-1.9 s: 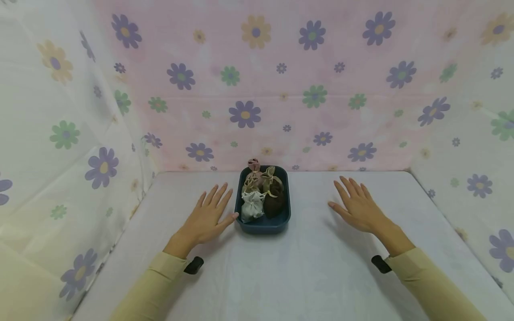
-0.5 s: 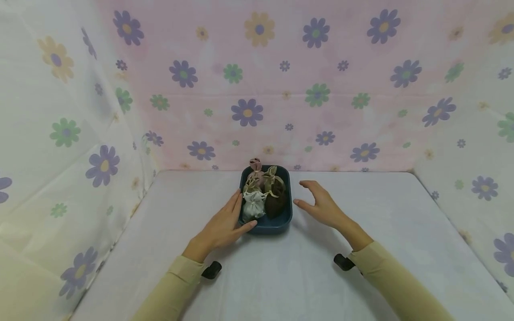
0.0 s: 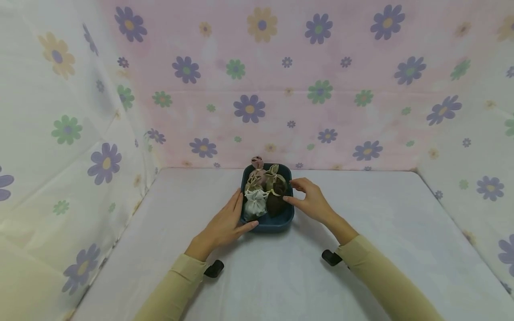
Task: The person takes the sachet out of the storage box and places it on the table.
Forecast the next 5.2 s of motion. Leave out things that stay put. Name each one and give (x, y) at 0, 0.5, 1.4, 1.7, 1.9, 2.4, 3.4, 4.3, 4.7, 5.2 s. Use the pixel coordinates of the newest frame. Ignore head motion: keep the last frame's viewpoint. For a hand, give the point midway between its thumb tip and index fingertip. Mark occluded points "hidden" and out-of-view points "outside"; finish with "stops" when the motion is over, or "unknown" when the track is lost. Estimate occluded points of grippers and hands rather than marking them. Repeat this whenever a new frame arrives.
dark brown sachet: (276, 201) (276, 201) (276, 199) (277, 196) (279, 194) (285, 186) (305, 172) (309, 166) (309, 167) (307, 171)
right hand: (281, 190) (272, 193) (272, 191) (274, 186) (276, 184) (284, 178) (305, 166) (310, 158) (310, 161) (308, 164)

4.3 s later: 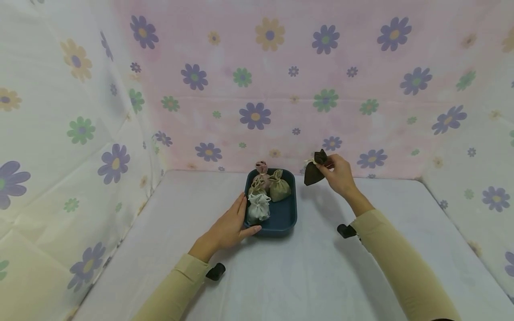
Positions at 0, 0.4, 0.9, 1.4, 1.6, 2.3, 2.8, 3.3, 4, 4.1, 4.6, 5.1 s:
right hand: (315, 164) (314, 166) (312, 169) (311, 170) (311, 172) (311, 174) (313, 175) (310, 179) (299, 190) (297, 190) (288, 194) (278, 197)

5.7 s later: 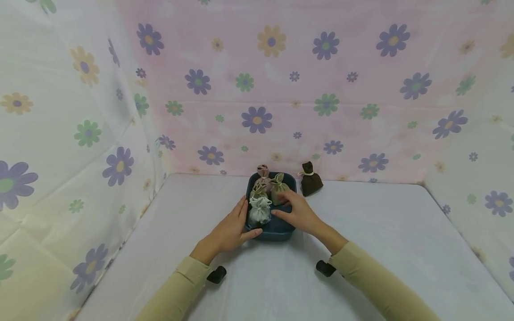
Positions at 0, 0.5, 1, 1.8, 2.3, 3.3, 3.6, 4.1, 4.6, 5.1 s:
white sachet: (260, 210) (260, 210) (259, 210) (260, 210) (260, 211) (265, 207) (268, 206) (276, 203) (283, 201) (292, 198)
right hand: (268, 204) (260, 205) (256, 206) (254, 209) (255, 208) (263, 202) (265, 201) (273, 199) (281, 196) (289, 194)

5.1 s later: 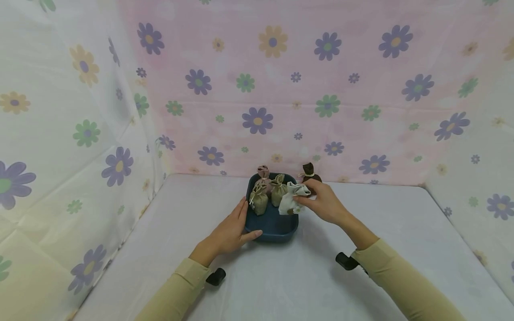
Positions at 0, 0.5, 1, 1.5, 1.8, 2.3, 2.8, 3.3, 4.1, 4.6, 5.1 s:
white sachet: (292, 200) (304, 196) (317, 192) (330, 188) (334, 186) stops
right hand: (290, 196) (301, 193) (315, 190) (329, 185) (334, 182) (336, 179) (336, 181) (334, 182) (341, 189) (333, 192) (320, 197)

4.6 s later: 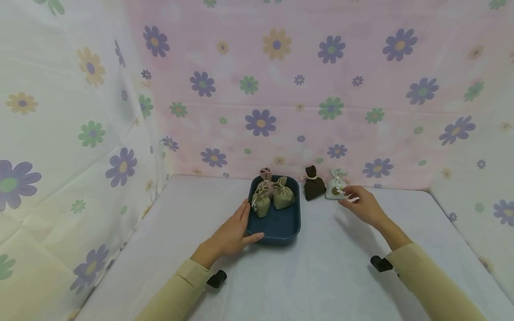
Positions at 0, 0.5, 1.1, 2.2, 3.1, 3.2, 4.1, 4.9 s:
right hand: (336, 195) (322, 200) (303, 203) (271, 202) (258, 199) (258, 199) (258, 199) (265, 199)

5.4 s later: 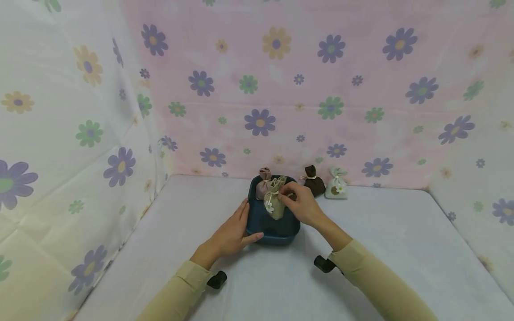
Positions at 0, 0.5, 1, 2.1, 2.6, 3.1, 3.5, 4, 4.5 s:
olive sachet with white flower: (275, 202) (286, 200) (305, 200) (333, 197) (338, 200) stops
right hand: (273, 196) (287, 193) (305, 193) (333, 192) (340, 192) (343, 196) (346, 196) (349, 199) (345, 202)

